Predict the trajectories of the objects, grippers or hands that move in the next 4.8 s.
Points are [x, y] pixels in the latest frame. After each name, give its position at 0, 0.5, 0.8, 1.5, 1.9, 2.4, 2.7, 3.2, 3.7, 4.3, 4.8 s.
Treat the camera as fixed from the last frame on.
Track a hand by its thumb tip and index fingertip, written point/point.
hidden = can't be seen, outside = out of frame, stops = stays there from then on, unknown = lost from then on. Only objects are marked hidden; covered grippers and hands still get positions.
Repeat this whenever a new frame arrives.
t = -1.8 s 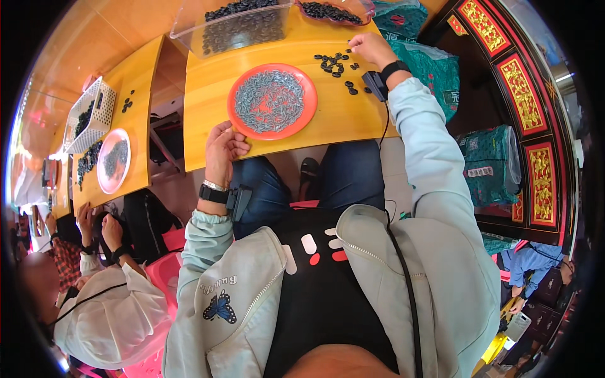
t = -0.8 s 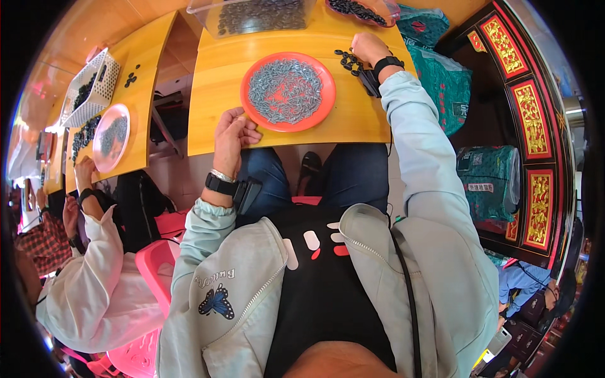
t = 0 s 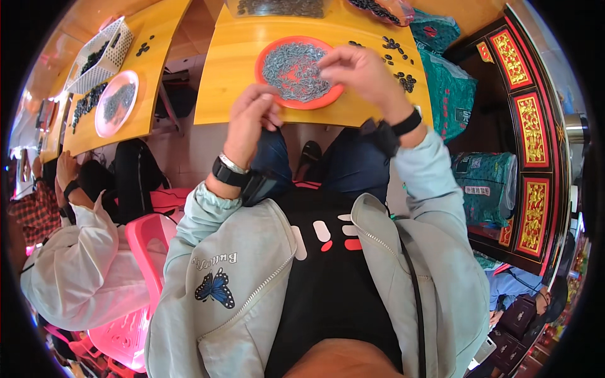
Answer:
small black plastic base piece: hidden [289, 110] [280, 110] [277, 108] [276, 103] [282, 102] [281, 104] [282, 107] [284, 109] [283, 110] [279, 112]
tiny metal pin: hidden hidden hidden hidden [312, 70] [287, 100] [284, 101] [284, 105] [286, 107] [285, 108] hidden
left hand: [267, 97]/[277, 93] [285, 113]/[291, 115] [276, 111]/[279, 114] [271, 108]/[275, 112] [271, 104]/[275, 108] [278, 106]/[279, 108] [278, 107]/[280, 110] [281, 110]/[283, 113] [283, 112]/[285, 114] [283, 113]/[284, 117] [282, 114]/[284, 119]
right hand: [325, 74]/[320, 68] [294, 112]/[294, 111] [293, 83]/[293, 79] [296, 71]/[301, 71] [316, 67]/[313, 67] [297, 91]/[292, 94] [291, 99]/[287, 102] [290, 99]/[287, 101] [291, 102]/[290, 103] [290, 106]/[289, 108] [286, 108]/[287, 111]

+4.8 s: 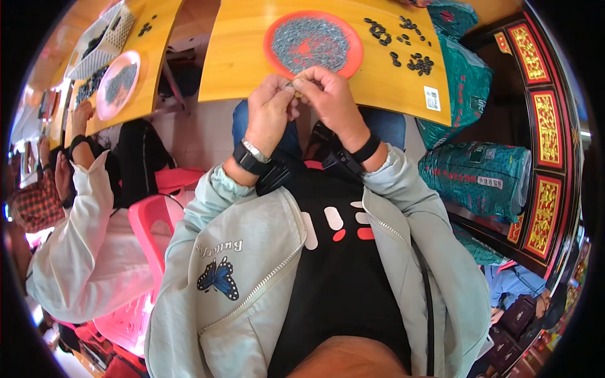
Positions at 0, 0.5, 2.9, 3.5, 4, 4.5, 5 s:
black oval plastic cap: hidden hidden [358, 44] [330, 52] [324, 56] [314, 66] [297, 75]
right hand: [297, 82]/[297, 86] [299, 89]/[296, 83] [369, 49]/[363, 43] [335, 57]/[337, 48] [330, 62]/[325, 50] [321, 69]/[316, 60] [310, 75]/[306, 73]

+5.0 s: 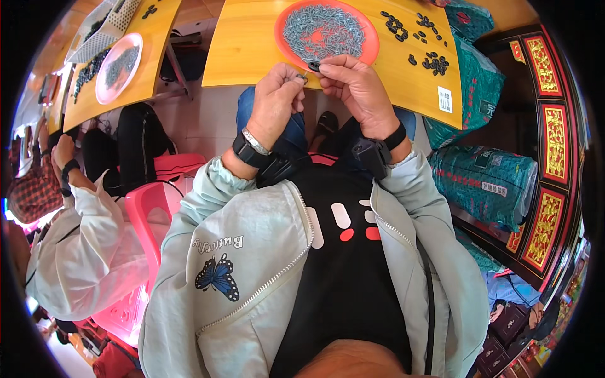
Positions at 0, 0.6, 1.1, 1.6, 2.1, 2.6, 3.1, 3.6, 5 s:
small black plastic base piece: [302, 78] [306, 78] [304, 78] [303, 79] [312, 79] [315, 87] [316, 87] [321, 79] hidden
black oval plastic cap: [315, 66] [312, 68] [308, 71] [304, 73] [314, 74] [317, 83] [318, 85] [322, 77] hidden
left hand: [299, 79]/[300, 84] [302, 79]/[303, 85] [300, 78]/[302, 84] [298, 77]/[300, 84] [308, 82]/[309, 77] [314, 94]/[313, 77] [318, 95]/[317, 79] [311, 94]/[310, 80] [311, 94]/[309, 88]
right hand: [328, 67]/[324, 65] [326, 69]/[321, 67] [318, 75]/[314, 67] [308, 85]/[307, 71] [319, 87]/[318, 68] [324, 97]/[320, 80] [325, 96]/[321, 82] [331, 87]/[324, 70] [404, 29]/[406, 29]

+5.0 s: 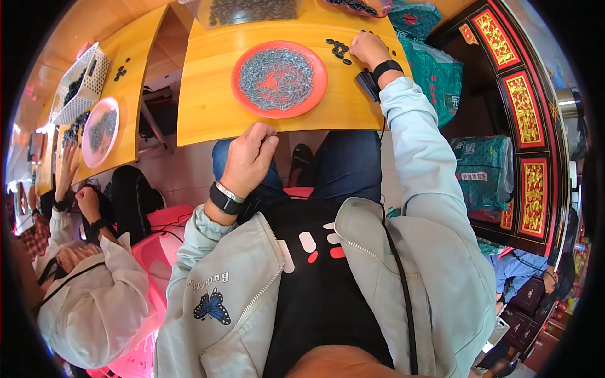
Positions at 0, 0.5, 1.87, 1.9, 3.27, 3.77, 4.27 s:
small black plastic base piece: hidden [338, 42] [264, 125] [262, 125] stops
left hand: [274, 139]/[271, 134] [273, 138]/[271, 134] [260, 128]/[263, 132] [259, 128]/[262, 131] [253, 126]/[257, 129] stops
right hand: [353, 49]/[355, 48] [341, 42]/[338, 38] [272, 98]/[270, 98] [271, 88]/[270, 88] [281, 81]/[285, 78] [290, 71]/[290, 68] [275, 81]/[281, 78]

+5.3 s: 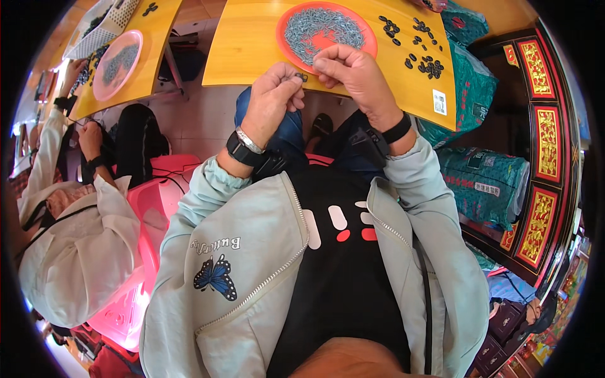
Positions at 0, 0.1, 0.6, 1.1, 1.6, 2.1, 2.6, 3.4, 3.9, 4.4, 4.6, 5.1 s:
black oval plastic cap: hidden hidden hidden hidden hidden hidden hidden [345, 59] [316, 70] [309, 72] stops
tiny metal pin: [312, 65] [306, 69] [307, 72] [304, 80] hidden hidden hidden hidden hidden hidden hidden hidden
right hand: [320, 61]/[316, 62] [313, 66]/[309, 66] [312, 69]/[311, 73] [309, 75]/[310, 79] [304, 82]/[306, 83] [388, 49]/[388, 45] [412, 58]/[411, 50] [356, 61]/[352, 54] [325, 70]/[324, 68] [320, 71]/[317, 71] stops

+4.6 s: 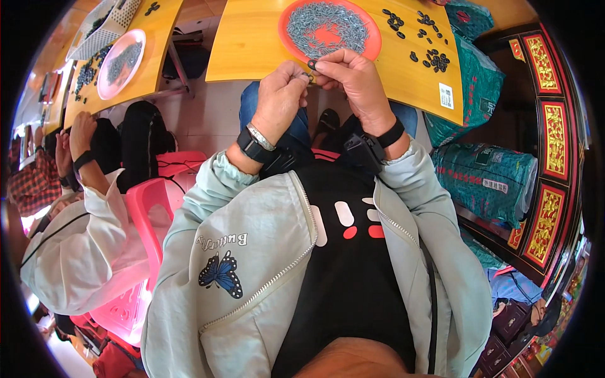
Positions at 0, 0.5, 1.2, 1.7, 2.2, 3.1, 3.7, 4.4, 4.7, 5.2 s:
small black plastic base piece: [308, 77] [309, 78] [313, 78] [311, 75] [310, 76] [308, 79] [311, 78] [316, 75] [320, 80] [322, 85]
black oval plastic cap: [313, 64] [314, 66] [318, 78] [318, 71] [319, 68] [311, 72] [314, 70] [318, 70] [322, 75] [322, 81]
right hand: [323, 65]/[321, 63] [325, 63]/[320, 63] [323, 79]/[314, 70] [327, 70]/[318, 64] [329, 67]/[318, 60] [318, 76]/[309, 67] [319, 76]/[314, 63] [318, 85]/[315, 65] [325, 90]/[319, 68] [328, 95]/[319, 72]

